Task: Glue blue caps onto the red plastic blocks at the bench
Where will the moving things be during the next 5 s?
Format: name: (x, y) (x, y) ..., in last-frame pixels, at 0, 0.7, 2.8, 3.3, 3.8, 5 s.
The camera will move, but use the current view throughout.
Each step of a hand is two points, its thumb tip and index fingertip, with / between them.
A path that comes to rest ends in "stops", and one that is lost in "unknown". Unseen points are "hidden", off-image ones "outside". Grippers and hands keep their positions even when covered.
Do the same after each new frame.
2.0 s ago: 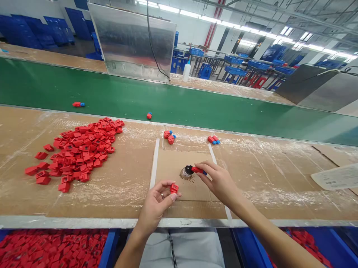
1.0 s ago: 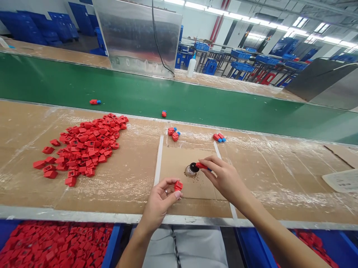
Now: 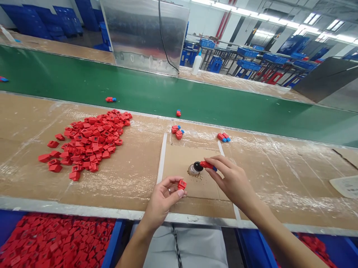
red block with blue cap: (208, 165) (191, 183) hidden hidden hidden hidden
red block with blue cap: (178, 113) (178, 113) (178, 113) (178, 113) (230, 100) (206, 167)
small red hollow block: hidden hidden hidden hidden (144, 169) (176, 180)
left hand: (184, 190)/(183, 180) (184, 191)/(184, 181) (129, 138)/(125, 141) unknown
right hand: (209, 167)/(203, 162) (193, 187)/(190, 181) unknown

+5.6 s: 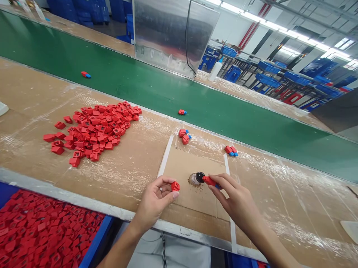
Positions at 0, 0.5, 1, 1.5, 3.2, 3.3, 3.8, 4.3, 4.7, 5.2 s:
red block with blue cap: (210, 181) (213, 175) (186, 192) (182, 197) hidden hidden hidden hidden hidden hidden
small red hollow block: (176, 187) (176, 189) (178, 192) (177, 195) hidden hidden hidden hidden hidden hidden
red block with blue cap: (182, 112) (182, 112) (182, 112) (182, 112) (182, 112) (182, 112) (235, 114) (272, 183) (245, 195) (225, 193)
small red hollow block: hidden hidden hidden hidden hidden (142, 120) (150, 163) (158, 171) (165, 177) (186, 199)
left hand: (179, 192)/(175, 184) (179, 195)/(177, 185) (181, 198)/(181, 188) (180, 200)/(181, 192) (153, 112)/(152, 110) (150, 122)/(149, 124) (151, 159)/(148, 153) (161, 175)/(167, 175) (166, 183)/(171, 173) (187, 198)/(187, 192)
right hand: (213, 184)/(208, 179) (216, 180)/(214, 173) (192, 195)/(188, 186) (188, 201)/(183, 199) (254, 142)/(251, 139) (231, 130)/(225, 125) (223, 130)/(221, 126) (237, 180)/(228, 171) (223, 185)/(217, 177) (213, 183)/(210, 178)

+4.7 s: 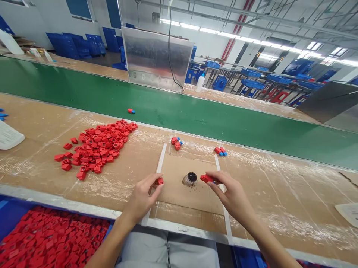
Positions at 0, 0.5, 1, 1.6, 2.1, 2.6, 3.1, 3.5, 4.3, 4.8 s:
red block with blue cap: (208, 179) (196, 180) (192, 179) (191, 179) (186, 178) (177, 175) (165, 180) (161, 183) (156, 182) (180, 187)
small red hollow block: (160, 181) (179, 197) (176, 196) (177, 196) (177, 197) (177, 198) (177, 199) (176, 199) (176, 200) (180, 199)
left hand: (162, 185)/(165, 177) (179, 195)/(180, 191) (178, 200)/(176, 191) (178, 202)/(177, 193) (179, 202)/(178, 194) (179, 203)/(179, 195) (178, 203)/(179, 196) (178, 204)/(179, 196) (178, 205)/(179, 196) (181, 205)/(182, 195)
right hand: (209, 181)/(205, 176) (202, 181)/(200, 177) (201, 181)/(199, 177) (203, 180)/(200, 175) (201, 176)/(200, 173) (202, 176)/(201, 171) (202, 178)/(198, 174) (202, 180)/(199, 176) (202, 177)/(201, 171) (199, 190)/(196, 182)

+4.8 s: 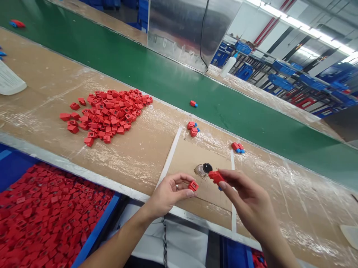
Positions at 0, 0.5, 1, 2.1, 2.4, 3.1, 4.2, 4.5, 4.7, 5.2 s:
red block with blue cap: (216, 178) (202, 188) (198, 191) hidden hidden hidden hidden hidden hidden hidden
red block with blue cap: (193, 103) (193, 103) (193, 103) (193, 103) (193, 103) (230, 98) (279, 187) (262, 177) (252, 171) (230, 165)
left hand: (196, 193)/(195, 182) (196, 194)/(196, 184) (196, 195)/(195, 187) (133, 120)/(133, 121) (129, 114)/(129, 116) unknown
right hand: (221, 182)/(217, 173) (206, 192)/(202, 184) (203, 196)/(197, 193) unknown

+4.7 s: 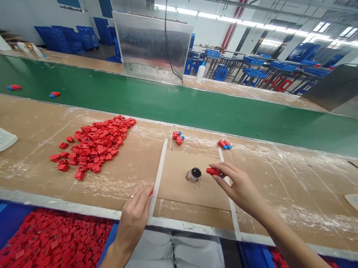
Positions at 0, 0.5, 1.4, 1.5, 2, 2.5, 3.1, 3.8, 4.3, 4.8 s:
red block with blue cap: (214, 172) (202, 170) (199, 171) (199, 172) (197, 171) (198, 170) (203, 167) (201, 169) (203, 163) (197, 170)
small red hollow block: (152, 194) (152, 197) (152, 202) (152, 202) (145, 195) (160, 184) (182, 192) (183, 192) (182, 193) (181, 194)
left hand: (148, 195)/(154, 187) (147, 197)/(154, 191) (152, 204)/(156, 199) (152, 204)/(156, 199) (146, 201)/(145, 190) (163, 189)/(160, 180) (184, 197)/(182, 187) stops
right hand: (216, 174)/(209, 168) (204, 170)/(200, 168) (201, 171)/(198, 171) (201, 171)/(198, 171) (199, 171)/(198, 172) (199, 170)/(199, 171) (206, 169)/(205, 165) (203, 171)/(202, 166) (207, 167)/(204, 164) (206, 171)/(202, 167)

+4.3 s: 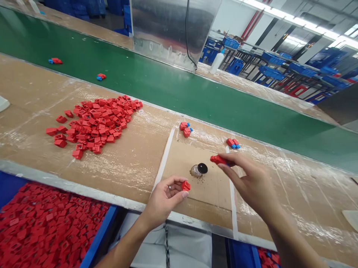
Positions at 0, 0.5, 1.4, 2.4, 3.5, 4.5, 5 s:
red block with blue cap: (219, 159) (212, 166) (209, 176) (196, 191) (198, 204) (193, 200) hidden
small red hollow block: (186, 186) (185, 187) (187, 187) (187, 191) (188, 199) (185, 197) hidden
left hand: (189, 192)/(188, 183) (188, 192)/(187, 183) (190, 194)/(190, 183) (191, 198)/(193, 189) (192, 209)/(194, 193) (192, 206)/(193, 204) (117, 123)/(120, 123)
right hand: (218, 164)/(215, 159) (216, 168)/(212, 163) (211, 179)/(208, 171) (198, 196)/(193, 191) (205, 210)/(201, 205) (197, 205)/(194, 202) unknown

